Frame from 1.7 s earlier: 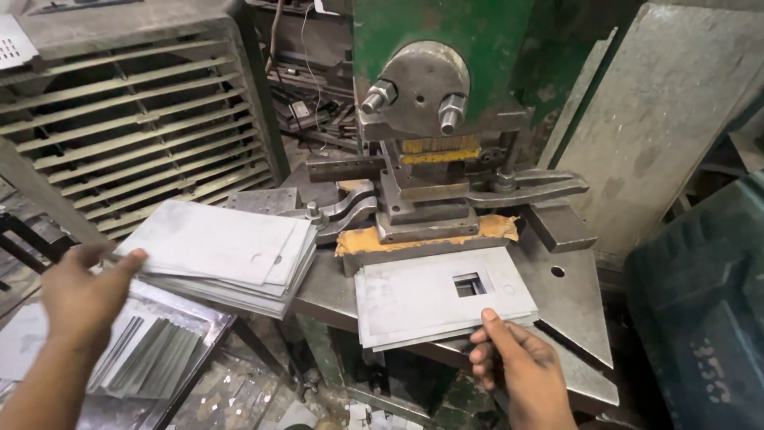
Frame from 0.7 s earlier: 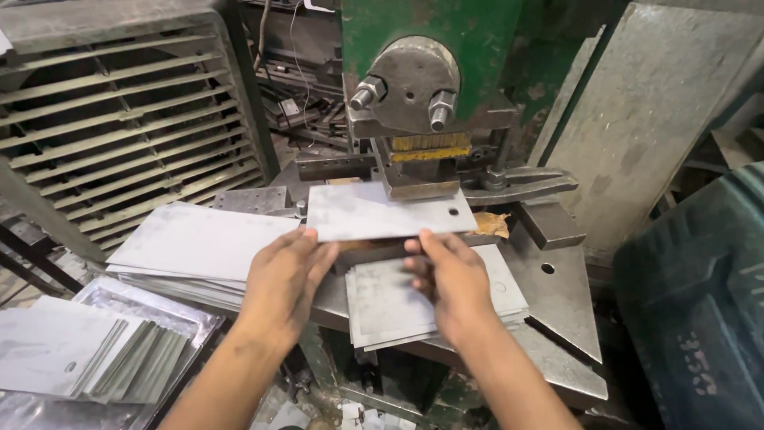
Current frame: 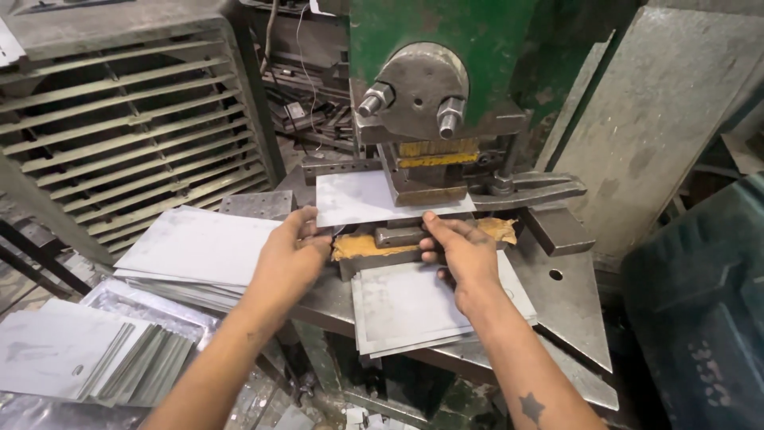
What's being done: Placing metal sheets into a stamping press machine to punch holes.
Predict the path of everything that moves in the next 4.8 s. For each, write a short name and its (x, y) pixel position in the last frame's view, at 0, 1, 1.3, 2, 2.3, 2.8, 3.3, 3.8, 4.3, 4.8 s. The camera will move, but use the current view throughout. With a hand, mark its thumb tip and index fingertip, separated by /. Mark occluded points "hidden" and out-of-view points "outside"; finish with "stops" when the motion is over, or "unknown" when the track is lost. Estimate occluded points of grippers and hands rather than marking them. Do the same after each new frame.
grey rectangular metal sheet: (392, 197) (392, 194) (392, 196) (441, 286) (437, 295) stops
grey rectangular metal sheet: (205, 247) (205, 247) (205, 247) (205, 247) (223, 245) (179, 254) (201, 251) (201, 216) (389, 224) (384, 194)
left hand: (319, 244)/(314, 209) (302, 253)/(309, 205) (302, 256)/(309, 205) (303, 246)/(303, 205) (218, 240)/(161, 214) (54, 254)/(54, 257) (91, 273)/(100, 284) (74, 215)/(87, 227) (302, 247)/(311, 248) (315, 239)/(312, 217)
right hand: (428, 214)/(429, 230) (424, 215)/(426, 230) (428, 215)/(426, 228) (487, 310)/(483, 318) (483, 311)/(477, 330) (456, 323)/(448, 343) (453, 329)/(446, 349) (441, 331)/(432, 349) (427, 253)/(422, 258) (420, 214)/(421, 227)

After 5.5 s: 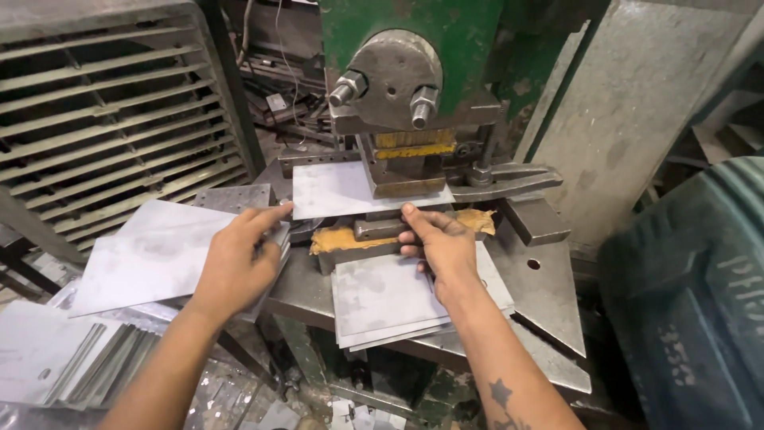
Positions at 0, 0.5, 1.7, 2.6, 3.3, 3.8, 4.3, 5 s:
grey rectangular metal sheet: (370, 190) (371, 187) (418, 276) (413, 289) stops
smudged grey metal sheet: (165, 265) (165, 265) (165, 265) (105, 249) (368, 193) (368, 184) stops
left hand: (269, 244)/(290, 203) (269, 243)/(287, 201) (231, 214)/(235, 185) outside/(25, 279) (289, 217)/(305, 227) (290, 233)/(289, 209) (272, 249)/(287, 207) (276, 250)/(288, 207)
right hand: (408, 207)/(408, 221) (409, 206)/(410, 220) (467, 302)/(461, 308) (443, 310)/(442, 340) (417, 223)/(411, 225) (408, 206)/(405, 217) stops

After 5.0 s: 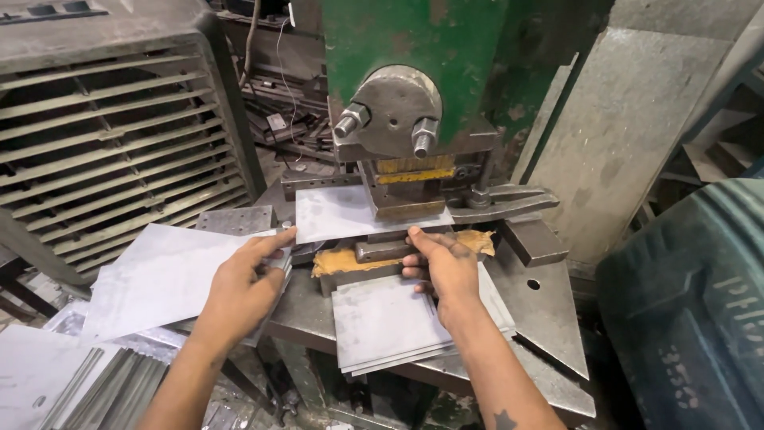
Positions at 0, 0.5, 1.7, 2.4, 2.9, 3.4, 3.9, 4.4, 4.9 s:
smudged grey metal sheet: (372, 213) (374, 211) (419, 316) stops
grey rectangular metal sheet: (179, 283) (179, 283) (179, 283) (182, 262) (305, 227) (352, 219) (366, 213) stops
left hand: (278, 273)/(291, 230) (287, 273)/(293, 229) (279, 335)/(263, 310) (64, 288)/(75, 296) (211, 248)/(217, 256) (271, 239)/(284, 250) (286, 245)/(286, 237) (282, 261)/(291, 237) (285, 263)/(292, 236)
right hand: (413, 230)/(410, 243) (416, 230)/(413, 244) (473, 331)/(467, 351) (436, 336)/(425, 354) (416, 319)/(404, 339) (413, 231)/(409, 240) (419, 230)/(416, 242) (429, 229)/(428, 244) (426, 228)/(426, 244)

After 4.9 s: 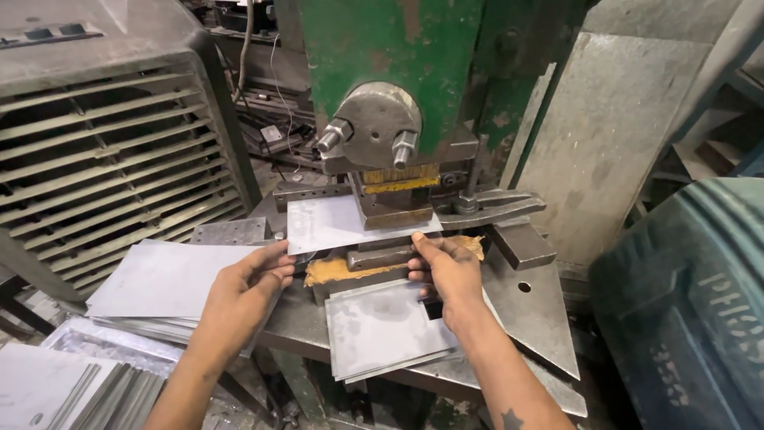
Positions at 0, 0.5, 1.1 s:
grey rectangular metal sheet: (362, 222) (361, 217) (378, 238)
left hand: (279, 274)/(286, 246) (282, 274)/(285, 241) (280, 277)/(291, 266)
right hand: (418, 235)/(419, 251) (419, 232)/(417, 251) (433, 239)/(429, 242)

